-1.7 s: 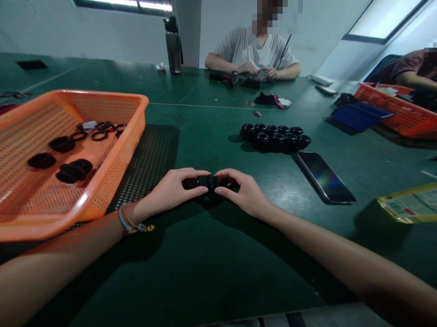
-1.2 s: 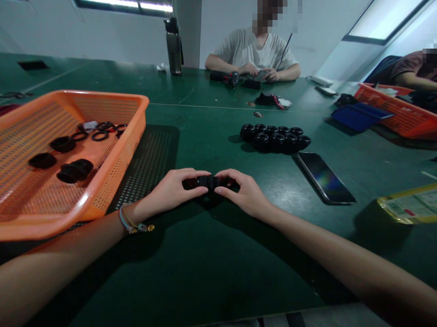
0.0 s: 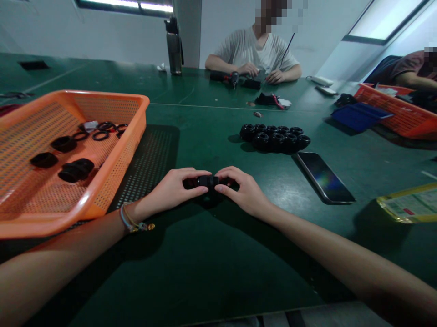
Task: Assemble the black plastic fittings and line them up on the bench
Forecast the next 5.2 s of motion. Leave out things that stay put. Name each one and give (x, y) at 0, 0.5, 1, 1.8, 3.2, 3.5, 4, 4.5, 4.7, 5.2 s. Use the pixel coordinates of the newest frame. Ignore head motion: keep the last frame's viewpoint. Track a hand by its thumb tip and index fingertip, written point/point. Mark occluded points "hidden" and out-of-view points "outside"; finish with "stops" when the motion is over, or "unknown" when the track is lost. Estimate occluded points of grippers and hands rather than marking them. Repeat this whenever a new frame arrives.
right hand: (215, 186)/(215, 186) (215, 186)/(215, 185) (216, 193)/(212, 177) (217, 190)/(213, 180) stops

